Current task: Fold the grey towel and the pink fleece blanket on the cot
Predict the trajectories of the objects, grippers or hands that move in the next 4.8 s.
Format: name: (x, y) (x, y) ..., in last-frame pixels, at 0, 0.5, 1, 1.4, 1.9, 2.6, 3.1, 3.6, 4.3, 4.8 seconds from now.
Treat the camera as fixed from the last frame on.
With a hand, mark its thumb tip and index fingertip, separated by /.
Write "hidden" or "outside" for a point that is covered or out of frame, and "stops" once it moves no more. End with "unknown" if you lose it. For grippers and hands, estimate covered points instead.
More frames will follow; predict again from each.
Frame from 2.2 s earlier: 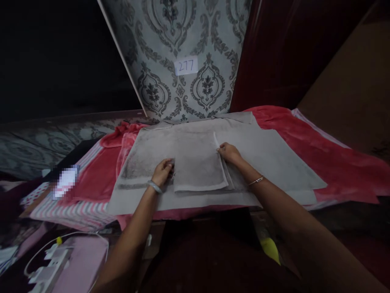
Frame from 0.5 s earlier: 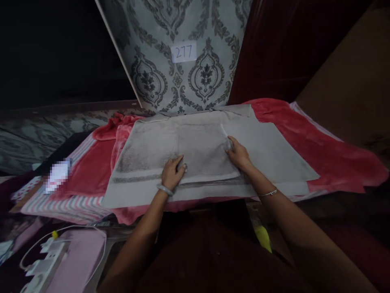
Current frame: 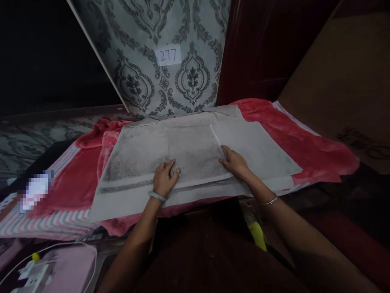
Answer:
small grey towel: (221, 152) (221, 152) (219, 154) (221, 155) (220, 155) (220, 153) (222, 153) (221, 153) (220, 146) (184, 154)
left hand: (178, 170)/(175, 160) (173, 142)/(175, 137) (179, 136)/(174, 129) (183, 138)/(179, 132) (185, 138)/(181, 132) (173, 142)/(171, 141) (179, 154)/(176, 153) (176, 162)/(176, 159) (180, 163)/(176, 151) (136, 169)/(131, 165)
right hand: (221, 159)/(222, 146) (209, 145)/(207, 135) (206, 125)/(208, 127) (209, 127)/(211, 126) (195, 135)/(198, 128) (195, 147)/(195, 138) (196, 138)/(194, 134) (196, 131)/(193, 129) (203, 118)/(202, 115) (165, 132)/(164, 130)

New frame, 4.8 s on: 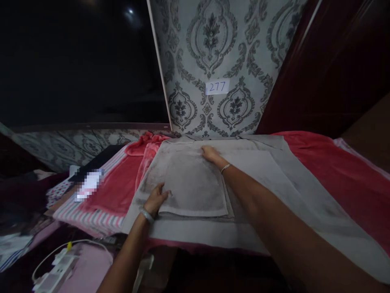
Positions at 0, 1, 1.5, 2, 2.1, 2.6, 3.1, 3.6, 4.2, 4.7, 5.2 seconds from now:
small grey towel: (221, 181) (221, 180) (220, 181) (220, 182) (222, 180) (218, 181) (204, 180) (207, 178) (205, 179) stops
left hand: (173, 187)/(168, 181) (214, 207)/(218, 189) (220, 182)/(223, 173) (228, 186)/(225, 173) (228, 186)/(226, 173) (227, 181)/(225, 171) (188, 161)/(187, 162) (187, 173)/(189, 160) (184, 183)/(184, 166) (197, 170)/(200, 161) (204, 169)/(205, 161)
right hand: (202, 153)/(200, 150) (206, 156)/(204, 147) (299, 180)/(295, 173) (285, 181)/(282, 178) (284, 181)/(282, 179) (256, 152)/(248, 144) (184, 182)/(180, 172) (226, 179)/(223, 171) (227, 183)/(229, 172) (204, 194)/(199, 179) (198, 200)/(191, 192)

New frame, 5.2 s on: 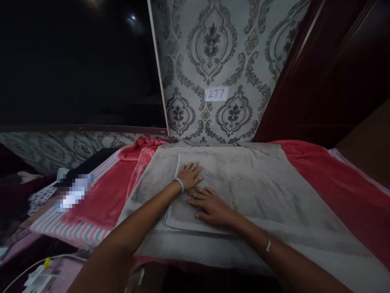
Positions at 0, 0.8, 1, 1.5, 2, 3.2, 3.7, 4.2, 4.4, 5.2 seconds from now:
small grey towel: (202, 190) (202, 196) (202, 193) (203, 192) (198, 191) (232, 177) (219, 200) (218, 198) (221, 196) (224, 200)
left hand: (201, 177)/(202, 168) (197, 168)/(193, 158) (198, 172)/(195, 162) (190, 196)/(194, 184) (153, 222)/(176, 210) (179, 126)/(183, 127) (199, 163)/(196, 164) (196, 163)/(193, 158) (211, 182)/(213, 171) (239, 229)/(240, 228)
right hand: (194, 212)/(187, 202) (205, 166)/(205, 158) (207, 163)/(206, 157) (212, 180)/(207, 172) (242, 218)/(224, 205) unknown

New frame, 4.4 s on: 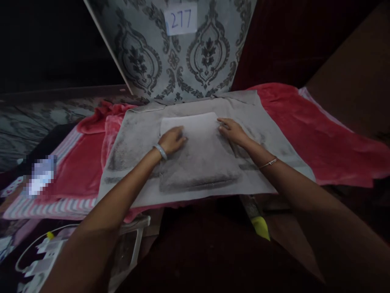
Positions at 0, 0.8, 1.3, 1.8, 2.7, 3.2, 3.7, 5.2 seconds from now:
left hand: (185, 140)/(186, 129) (210, 172)/(212, 171) (210, 170)/(210, 169) (210, 175)/(210, 168) (217, 157)/(225, 154) (220, 163)/(224, 160) (232, 182)/(229, 168) (167, 181)/(180, 171)
right hand: (218, 129)/(215, 123) (236, 172)/(233, 165) (233, 175)/(230, 162) (239, 170)/(231, 159) (232, 174)/(230, 171) (237, 173)/(235, 165) (243, 179)/(239, 172) (228, 173)/(212, 165)

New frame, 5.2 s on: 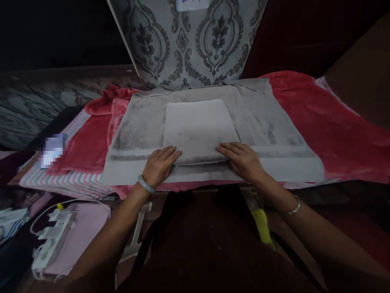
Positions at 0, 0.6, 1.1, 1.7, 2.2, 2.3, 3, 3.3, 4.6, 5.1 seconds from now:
small grey towel: (199, 132) (199, 132) (198, 134) (198, 132) (199, 132) (198, 132) (197, 137) stops
left hand: (168, 161)/(182, 153) (167, 165)/(184, 154) (162, 161)/(177, 153) (162, 166)/(177, 153) (165, 166)/(177, 152) (177, 166)/(184, 149) (196, 163)/(201, 161) (197, 155)/(204, 153) (199, 161)/(203, 156) (197, 160)/(206, 150)
right hand: (229, 157)/(214, 148) (227, 161)/(210, 147) (222, 157)/(206, 149) (222, 161)/(205, 151) (219, 163)/(201, 156) (219, 163)/(200, 156) (219, 104)/(219, 105) (216, 102)/(217, 106) (174, 106)/(175, 106) (180, 107)/(183, 107)

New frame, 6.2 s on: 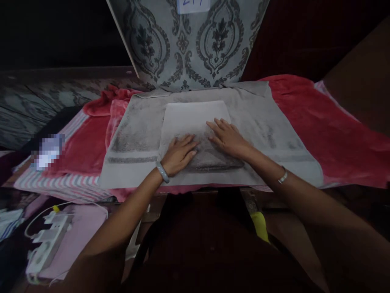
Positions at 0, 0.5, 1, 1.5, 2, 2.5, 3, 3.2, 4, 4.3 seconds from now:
small grey towel: (197, 134) (197, 136) (197, 137) (193, 137) (191, 139) (196, 137) (197, 137) (197, 138) (196, 141) (197, 144)
left hand: (195, 153)/(199, 143) (187, 153)/(187, 141) (204, 140)/(212, 133) (202, 106)/(197, 101) (221, 121)/(227, 117) (219, 106)/(221, 99) (194, 177)/(201, 162) (194, 174)/(202, 161) (181, 177)/(184, 162) (183, 178)/(184, 163)
right hand: (208, 137)/(206, 123) (212, 155)/(209, 143) (199, 170)/(189, 158) (199, 169)/(189, 155) (208, 171)/(197, 156) (208, 171)/(198, 157) (190, 148)/(179, 141) (188, 135)/(180, 126) (165, 136)/(157, 131) (164, 117)/(161, 112)

